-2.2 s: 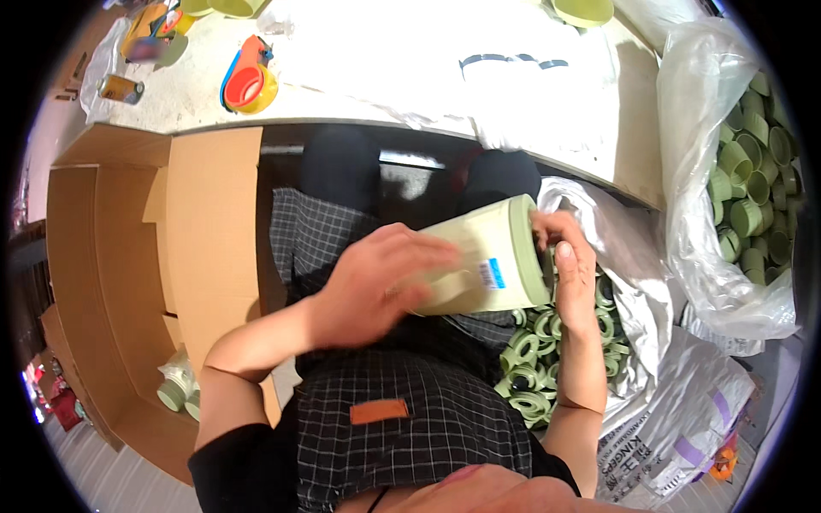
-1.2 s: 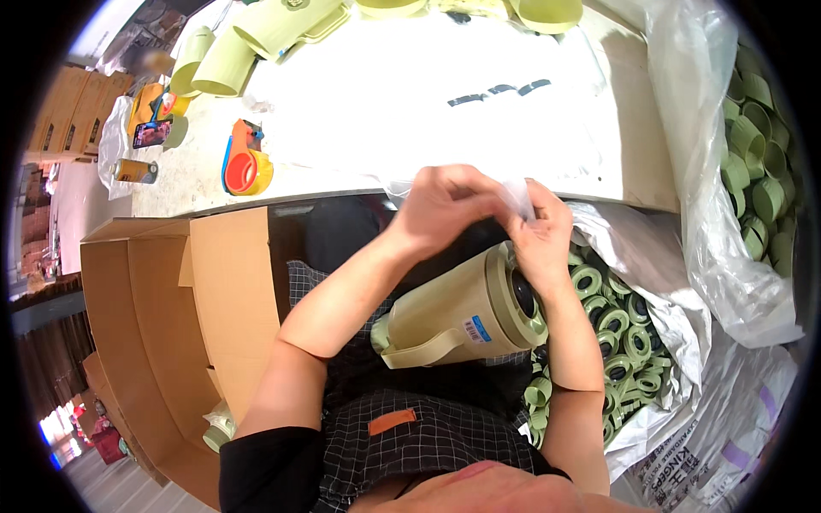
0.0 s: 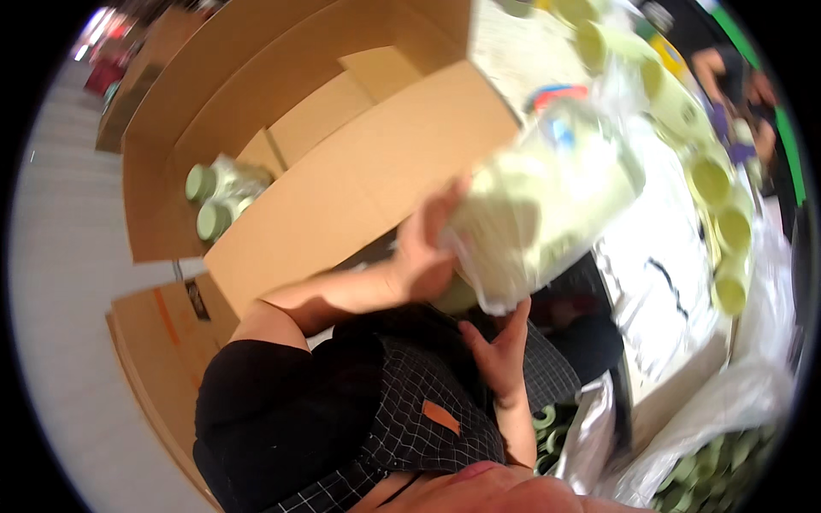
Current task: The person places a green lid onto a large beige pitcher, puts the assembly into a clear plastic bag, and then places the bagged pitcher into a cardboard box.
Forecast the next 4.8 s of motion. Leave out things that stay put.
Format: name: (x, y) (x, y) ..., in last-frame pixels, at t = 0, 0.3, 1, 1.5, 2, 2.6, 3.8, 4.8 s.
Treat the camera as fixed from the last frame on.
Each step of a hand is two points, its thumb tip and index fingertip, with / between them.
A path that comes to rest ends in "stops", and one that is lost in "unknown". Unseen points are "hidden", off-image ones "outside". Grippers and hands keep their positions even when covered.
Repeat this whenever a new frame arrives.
large beige pitcher: (539, 212) (274, 109) hidden hidden hidden hidden hidden hidden
green ring lid with black center: (603, 144) (318, 89) hidden hidden hidden hidden hidden hidden
clear plastic bag: (545, 205) (289, 105) hidden hidden hidden hidden hidden hidden
large beige pitcher: (673, 103) (673, 103) (673, 103) (676, 107) (688, 171) (626, 352) (580, 350) (559, 378)
green cup-shaped cap: hidden hidden hidden (691, 474) (700, 470) (609, 378) (463, 312) hidden
green ring lid with black center: hidden hidden hidden hidden hidden hidden (503, 376) (592, 404)
left hand: (457, 229)/(464, 179) (251, 114)/(277, 92) (377, 82)/(392, 61) (639, 96)/(627, 87) (653, 136)/(653, 129) (586, 218)/(591, 219) (557, 320)/(568, 292) (520, 354)/(550, 341)
right hand: (460, 324)/(502, 277) (423, 308)/(439, 258) (513, 314)/(537, 292) (679, 468)/(685, 478) (687, 467)/(694, 482) (622, 405)/(656, 395) (489, 365)/(496, 370) (568, 415)/(590, 396)

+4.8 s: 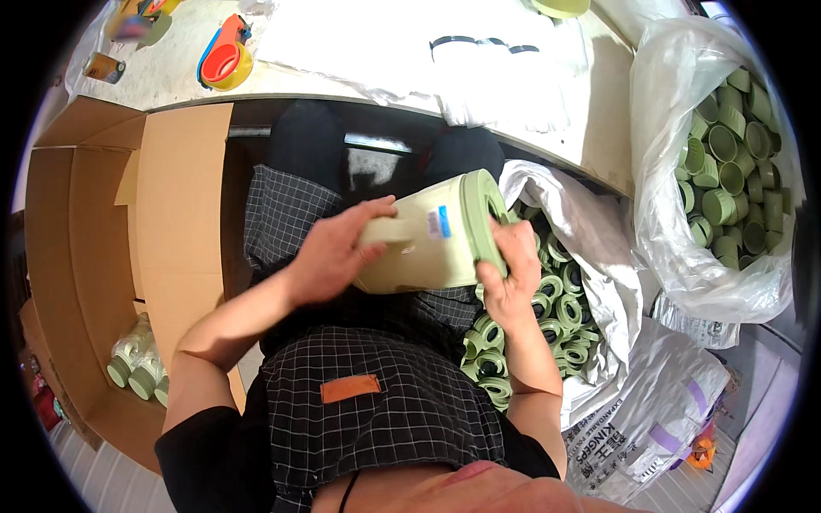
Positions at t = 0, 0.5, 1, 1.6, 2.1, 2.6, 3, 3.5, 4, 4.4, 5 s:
large beige pitcher: (417, 241) (405, 233) (418, 224) (431, 211) (431, 211) (404, 231) (199, 175) (160, 334) (146, 324) stops
green cup-shaped cap: hidden hidden (339, 242) (347, 236) (347, 236) (304, 254) (267, 270) (157, 358) (137, 333) stops
green ring lid with black center: (485, 226) (473, 216) (487, 224) (496, 206) (496, 206) (462, 209) (153, 114) hidden hidden hidden hidden
clear plastic bag: hidden hidden hidden (394, 49) (488, 138) (451, 205) (224, 148) (168, 322) (166, 327) hidden hidden
left hand: (379, 252)/(392, 212) (382, 252)/(374, 192) (403, 99)/(403, 89) (402, 33)/(408, 42) (471, 119)/(460, 116) (395, 262)/(393, 220) (222, 236)/(186, 215) (150, 329)/(151, 331) (129, 295)/(117, 291) (205, 10)/(191, 14) (136, 6)/(150, 2)
right hand: (476, 259)/(487, 215) (454, 244)/(464, 208) (485, 202)/(483, 164) (470, 133)/(463, 123) (532, 151)/(536, 151) (453, 244)/(462, 229) (322, 272)/(309, 211) (331, 284)/(317, 252) (318, 273)/(306, 245) (581, 135)/(607, 115) (704, 161)/(715, 178)

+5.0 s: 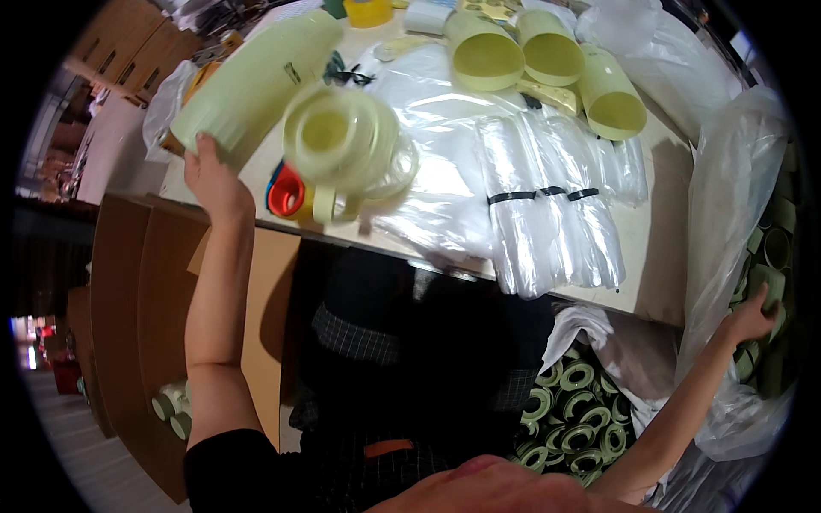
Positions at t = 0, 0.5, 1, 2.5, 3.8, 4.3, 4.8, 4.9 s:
large beige pitcher: (254, 87) (416, 246) (419, 246) (285, 361) (452, 349) (428, 360) (474, 388) (454, 398)
green cup-shaped cap: (766, 289) (565, 303) (590, 345) (359, 426) hidden (390, 390) (389, 403) (386, 406)
green ring lid with black center: hidden hidden hidden hidden hidden (539, 403) (565, 370) (512, 382)
large beige pitcher: (344, 144) (344, 144) (344, 144) (429, 317) hidden hidden (673, 234) (673, 234)
left hand: (203, 131)/(217, 126) (328, 259)/(351, 241) (331, 253)/(357, 239) (157, 263)/(182, 304) (413, 369)/(412, 325) (398, 367)/(388, 339) (433, 386)/(445, 354) (430, 391)/(444, 360)
right hand: (764, 282)/(773, 295) (598, 300)/(603, 288) (577, 362)/(590, 344) (472, 346)/(525, 320) (551, 394)/(562, 394) (521, 394)/(540, 402) (547, 403)/(576, 371) (489, 428)/(508, 385)

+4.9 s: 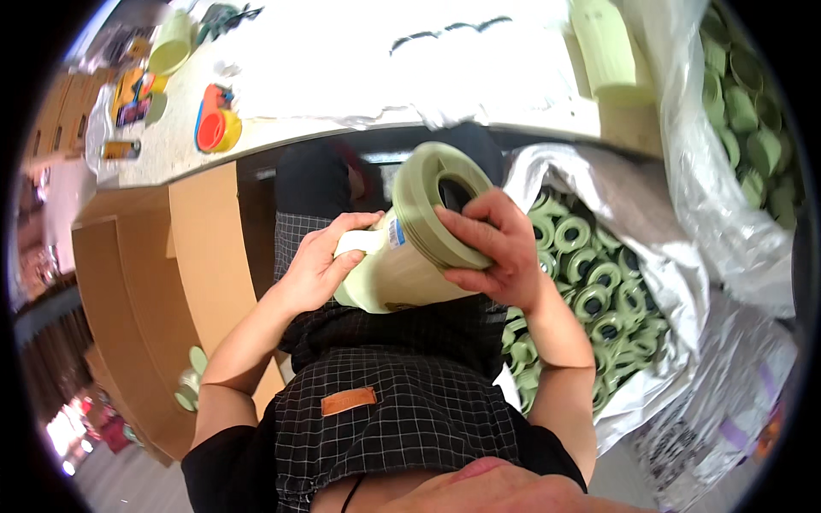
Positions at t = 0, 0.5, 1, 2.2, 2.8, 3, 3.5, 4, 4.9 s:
large beige pitcher: (404, 256) (398, 270) (413, 290) (401, 242) (401, 242) (410, 242) (225, 235) (202, 280) hidden
green cup-shaped cap: (344, 294) hidden hidden (341, 280) (341, 280) (348, 281) (298, 323) (204, 298) (186, 326)
green ring lid with black center: (445, 205) (455, 251) (447, 294) (461, 208) (461, 208) (471, 209) (156, 181) hidden hidden
clear plastic bag: hidden hidden hidden (335, 74) (473, 143) (463, 193) (210, 231) (192, 274) hidden
left hand: (368, 251)/(378, 217) (364, 262)/(373, 229) (389, 299)/(381, 251) (348, 40)/(359, 51) (399, 130)/(392, 143) (403, 177)/(397, 161) (226, 282)/(197, 270) (210, 344)/(211, 343) (183, 217)/(170, 197)
right hand: (448, 277)/(445, 212) (450, 322)/(456, 253) (427, 177)/(417, 197) (446, 119)/(441, 110) (555, 146)/(555, 147) (523, 237)/(519, 227) (314, 327)/(296, 259) (374, 283)/(364, 245) outside

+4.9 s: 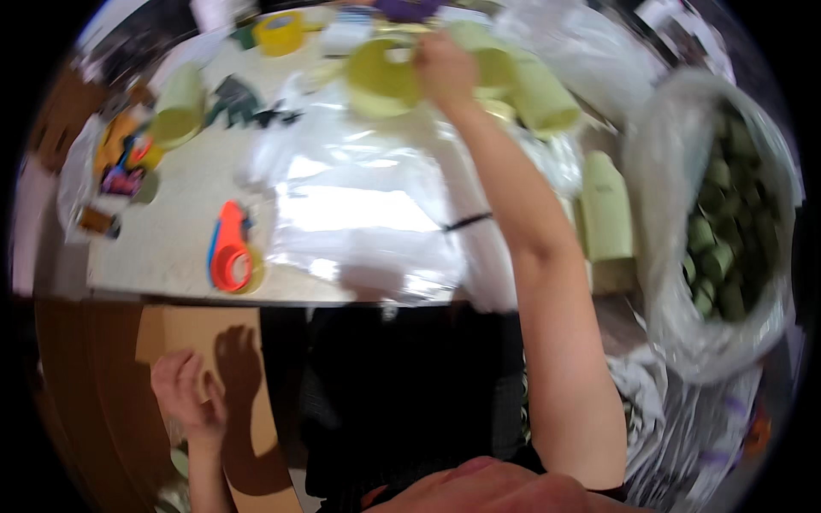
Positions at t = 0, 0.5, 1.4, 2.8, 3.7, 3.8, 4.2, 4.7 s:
large beige pitcher: (385, 74) (276, 236) (448, 389) (436, 383) (461, 415) (470, 413) (469, 424) (472, 427)
green cup-shaped cap: hidden (705, 236) (516, 374) hidden (389, 444) (388, 442) stops
green ring lid with black center: hidden hidden hidden (529, 398) (519, 383) (525, 385) (528, 405) (534, 415)
left hand: (204, 376)/(191, 354) (243, 316)/(232, 300) (318, 373)/(328, 353) (411, 405)/(400, 373) (459, 455)/(455, 417) (449, 454)/(447, 417) (455, 459)/(455, 422) (487, 504)/(494, 494)
right hand: (420, 58)/(418, 50) (691, 213)/(709, 206) (564, 414)/(566, 368) (545, 392)/(542, 387) (527, 413)/(519, 373) (577, 397)/(541, 359) (536, 343)/(504, 348) (515, 349)/(486, 368)

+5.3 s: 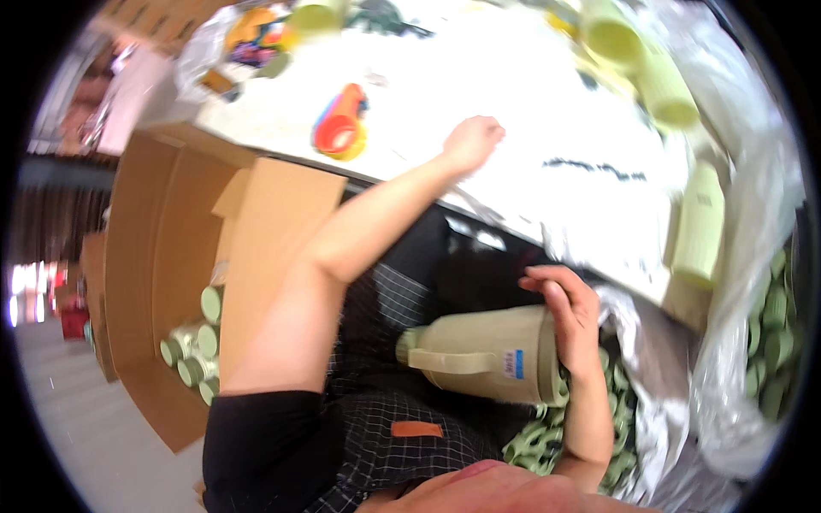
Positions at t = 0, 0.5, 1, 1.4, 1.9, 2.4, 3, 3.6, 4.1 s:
large beige pitcher: (485, 355) (485, 363) (485, 363) (455, 294) (211, 256) (242, 277) hidden hidden hidden
green cup-shaped cap: (409, 348) (406, 357) (406, 357) (279, 310) (196, 269) (235, 272) hidden hidden hidden
green ring lid with black center: (552, 357) (566, 355) (566, 355) (489, 226) hidden hidden hidden hidden hidden
clear plastic bag: (481, 160) (522, 207) (575, 286) (467, 266) (216, 245) (247, 258) hidden hidden hidden
large beige pitcher: hidden (566, 101) (566, 101) (566, 101) (566, 101) (566, 101) (421, 302) (417, 334) (422, 289)
green cup-shaped cap: hidden hidden hidden hidden hidden hidden hidden (520, 351) (571, 397)
left hand: (501, 134)/(495, 136) (575, 261)/(575, 273) (560, 316)/(564, 293) (409, 344)/(399, 313) (186, 277)/(199, 270) (218, 285)/(213, 286) (356, 271)/(366, 250) (378, 279)/(388, 272) (403, 260)/(416, 250)
right hand: (543, 286)/(532, 271) (584, 269)/(585, 267) (582, 345)/(601, 346) (437, 368)/(458, 333) (386, 362)/(376, 330) (569, 187)/(636, 172) (517, 355)/(508, 330) (515, 348)/(538, 355) (545, 414)/(599, 377)

